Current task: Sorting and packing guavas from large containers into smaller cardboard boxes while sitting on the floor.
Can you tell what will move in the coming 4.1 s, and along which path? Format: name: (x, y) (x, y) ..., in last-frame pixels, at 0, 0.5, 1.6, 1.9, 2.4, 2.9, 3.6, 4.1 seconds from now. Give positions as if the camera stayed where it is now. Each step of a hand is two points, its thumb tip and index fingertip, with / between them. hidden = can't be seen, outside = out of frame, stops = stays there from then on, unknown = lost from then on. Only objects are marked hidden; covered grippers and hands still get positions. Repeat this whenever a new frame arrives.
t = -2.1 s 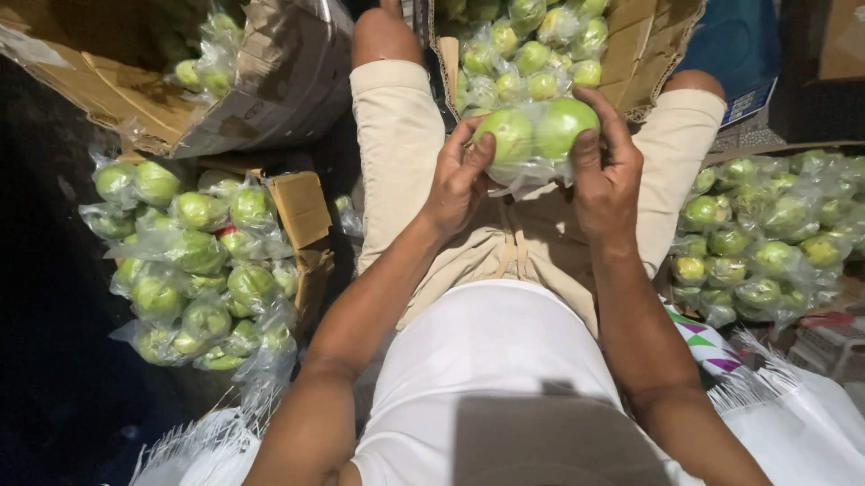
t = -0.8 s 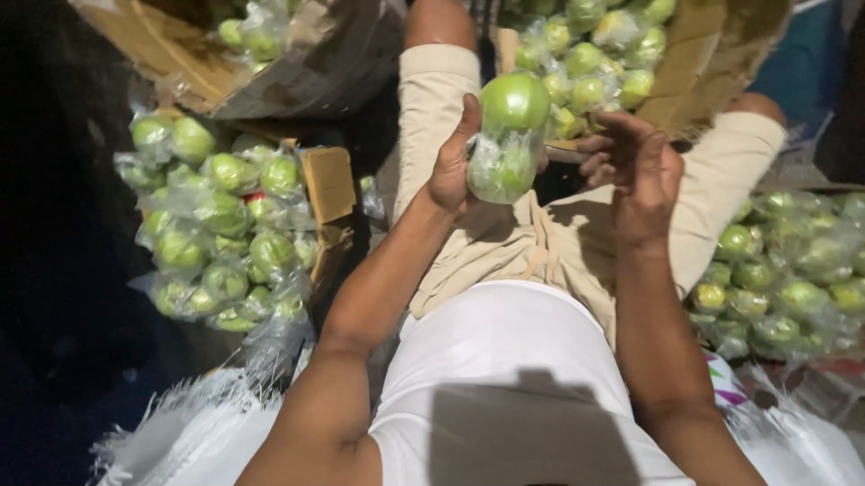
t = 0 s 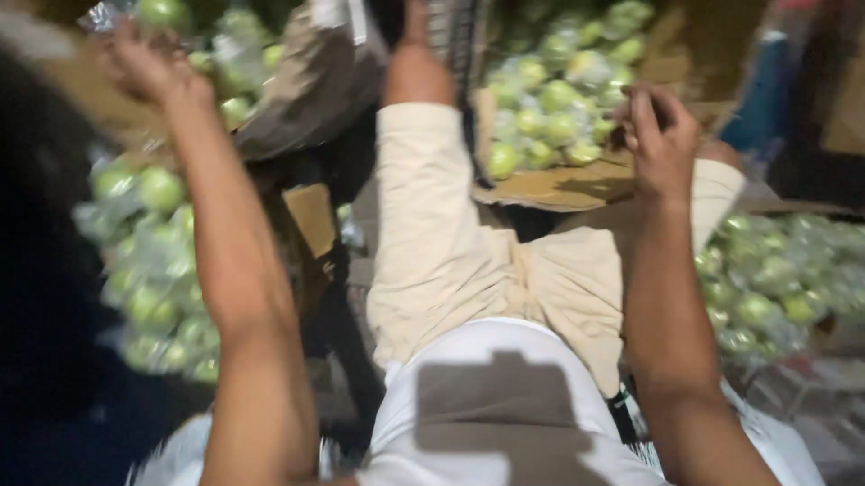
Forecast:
plastic-wrapped green guava: hidden hidden (665, 251) (664, 289) (678, 331) (638, 285) (477, 200) (171, 56)
left hand: (141, 20)/(110, 23) (589, 134)/(593, 94) (606, 256)/(618, 170) (585, 270)/(607, 222) (573, 294)/(591, 288) (553, 251)/(554, 254) (466, 180)/(474, 160) (129, 40)/(155, 43)
right hand: (644, 97)/(630, 93) (615, 54)/outside (630, 268)/(673, 171) (592, 278)/(631, 206) (643, 325)/(655, 230) (671, 224)/(593, 211) (595, 221)/(574, 189) (610, 82)/(610, 83)

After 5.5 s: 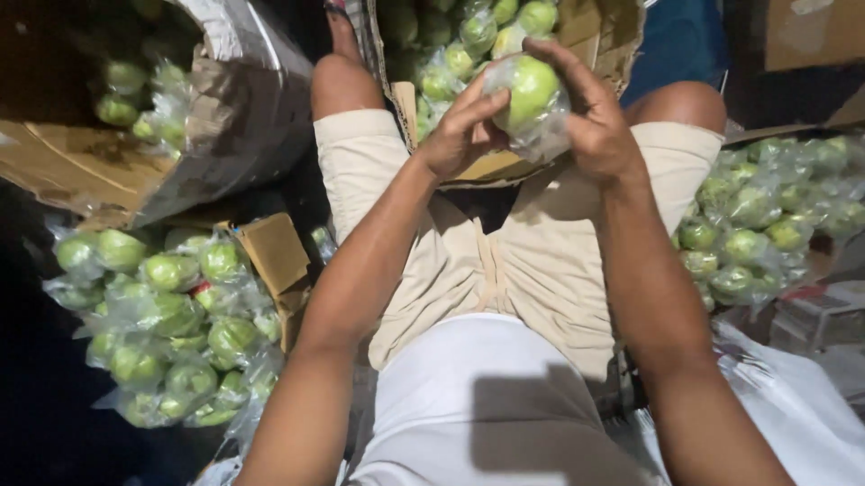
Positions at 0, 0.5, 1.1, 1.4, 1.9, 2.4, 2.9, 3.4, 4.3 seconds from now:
plastic-wrapped green guava: (527, 92) (488, 85) (489, 78) (487, 89) (505, 88) (493, 65) (469, 67) (426, 37) hidden
left hand: (505, 91)/(516, 58) (475, 59)/(484, 40) (456, 46)/(494, 32) (462, 45)/(483, 49) (476, 48)/(479, 102) (453, 31)/(478, 8) (458, 38)/(467, 36) (398, 45)/(418, 19) (290, 30)/(263, 28)
right hand: (554, 125)/(530, 49) (520, 83)/(520, 69) (552, 51)/(549, 41) (471, 137)/(491, 47) (533, 52)/(496, 51) (519, 53)/(510, 66) (490, 77)/(514, 79) (586, 6)/(580, 23) (494, 30)/(507, 35)

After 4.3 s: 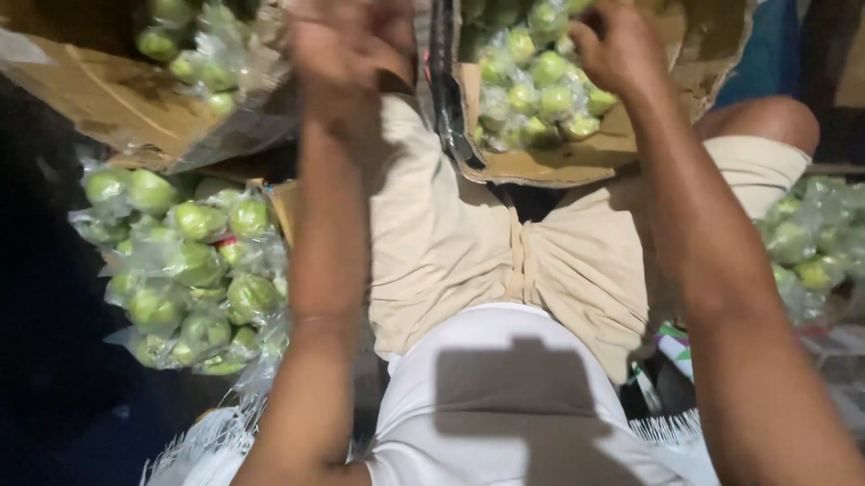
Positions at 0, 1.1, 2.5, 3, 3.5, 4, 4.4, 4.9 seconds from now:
plastic-wrapped green guava: hidden (608, 71) (616, 76) (562, 51) (185, 47) (190, 6) hidden hidden
left hand: outside (583, 68)/(612, 20) (580, 111)/(596, 27) (573, 78)/(559, 18) (189, 32)/(162, 35) outside (499, 32)/outside outside
right hand: (571, 24)/(582, 31) (628, 101)/(632, 33) (662, 47)/(596, 47) (634, 38)/(629, 95) (615, 56)/(605, 63) (546, 97)/(561, 76) (596, 6)/(608, 12) (525, 34)/(576, 6)

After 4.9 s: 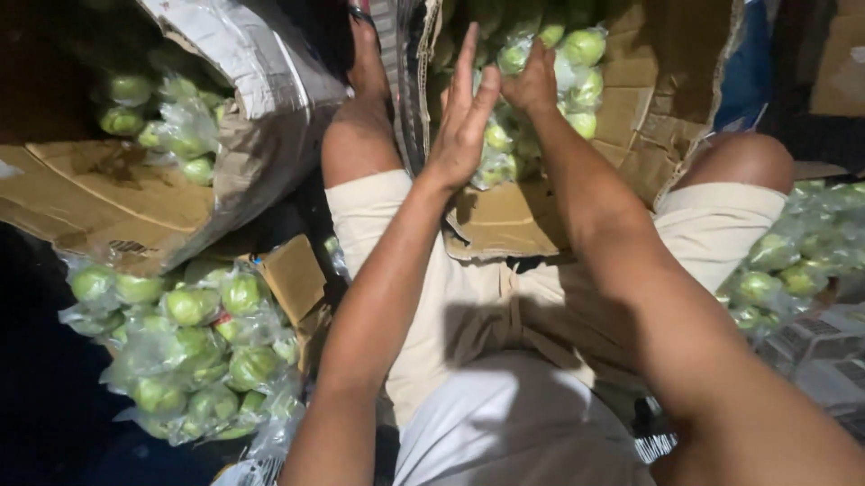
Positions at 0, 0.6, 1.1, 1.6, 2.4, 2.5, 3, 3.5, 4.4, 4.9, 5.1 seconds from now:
plastic-wrapped blemished green guava: (516, 57) (515, 69) (564, 176) (551, 172) (558, 161) (549, 153) (545, 164) (542, 169) (532, 150) (732, 221) (739, 246)
left hand: (489, 77)/(473, 26) (469, 66)/(469, 32) (549, 230)/(538, 165) (513, 164)/(526, 149) (496, 217)/(522, 114) (540, 211)/(532, 141) (524, 176)/(513, 127) (528, 182)/(535, 152) (476, 148)/(477, 143) (512, 182)/(515, 147) (515, 184)/(513, 151)
right hand: (491, 71)/(540, 36) (520, 104)/(513, 39) (595, 231)/(600, 166) (535, 229)/(559, 164) (603, 139)/(560, 132) (600, 150)/(560, 127) (567, 217)/(556, 152) (554, 201)/(547, 140) (544, 176)/(562, 123) (786, 248)/(764, 241) (765, 264)/(759, 280)

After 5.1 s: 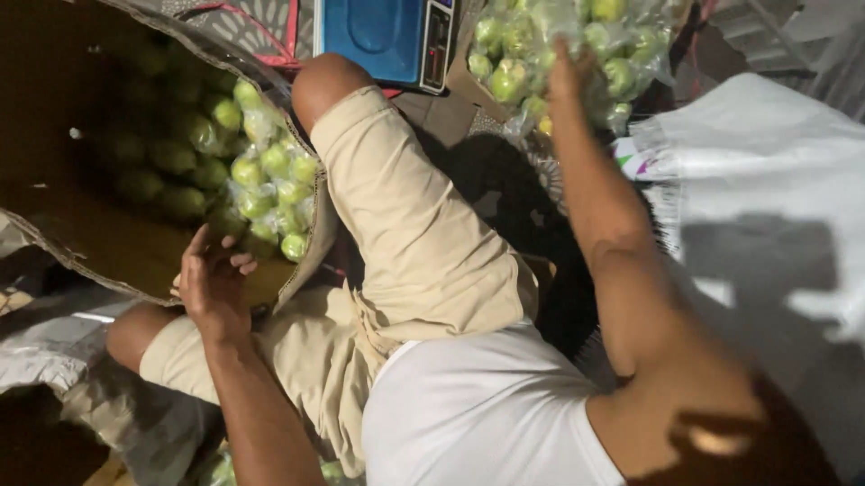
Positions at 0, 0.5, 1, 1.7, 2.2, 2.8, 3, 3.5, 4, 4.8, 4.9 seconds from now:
plastic-wrapped blemished green guava: (561, 30) hidden hidden hidden (512, 94) stops
plastic-wrapped green guava: hidden hidden hidden (255, 138) (256, 155) (244, 167) (247, 164) (255, 149) (235, 168) hidden hidden
left hand: (197, 256)/(207, 226) (193, 242)/(194, 216) (132, 240)/(131, 218) (104, 239)/(112, 217) (146, 242)/(173, 200) (129, 245)/(167, 208) (121, 252)/(169, 211) (142, 250)/(153, 216) (124, 255)/(129, 208) (42, 480)/(46, 478) (35, 472)/(36, 478)
right hand: (563, 29)/(591, 39) outside (217, 103)/(235, 88) (220, 187)/(172, 159) (187, 218)/(165, 198) (183, 212)/(170, 172) (172, 193)/(183, 187) (194, 152)/(198, 151) (174, 234)/(120, 209) (212, 194)/(197, 183) (195, 162)/(189, 157)

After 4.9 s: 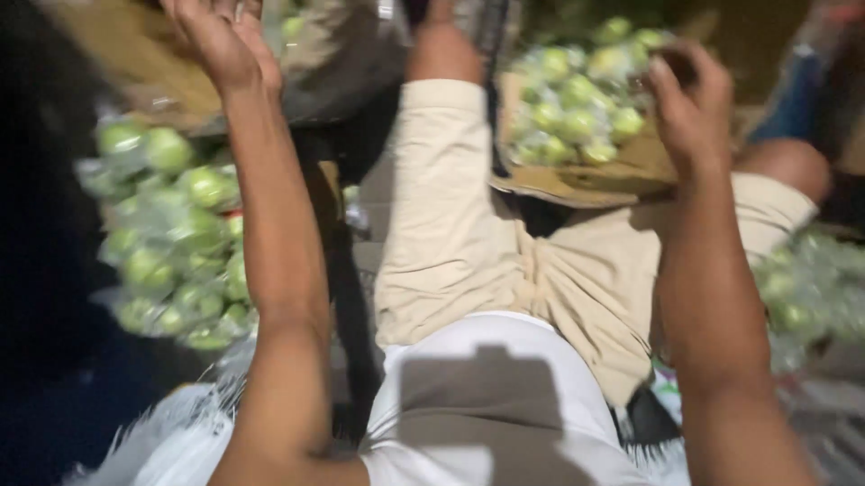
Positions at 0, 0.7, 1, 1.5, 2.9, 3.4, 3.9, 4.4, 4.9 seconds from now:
plastic-wrapped green guava: hidden hidden hidden hidden (630, 120) (623, 128) (631, 135) (622, 143) (604, 111)
left hand: outside (581, 13)/(565, 7) (591, 25)/(583, 24) (592, 34)/(588, 38) (609, 155)/(612, 88) (613, 159)/(621, 95) (621, 172)/(632, 96) (622, 170)/(633, 102) (581, 90)/(600, 78)
right hand: (656, 62)/(653, 50) (583, 85)/(616, 67) (617, 62)/(638, 30) (606, 86)/(633, 48) (617, 156)/(675, 99) (651, 120)/(652, 100) (699, 116)/(675, 107) (668, 113)/(666, 115) (730, 86)/(682, 74)

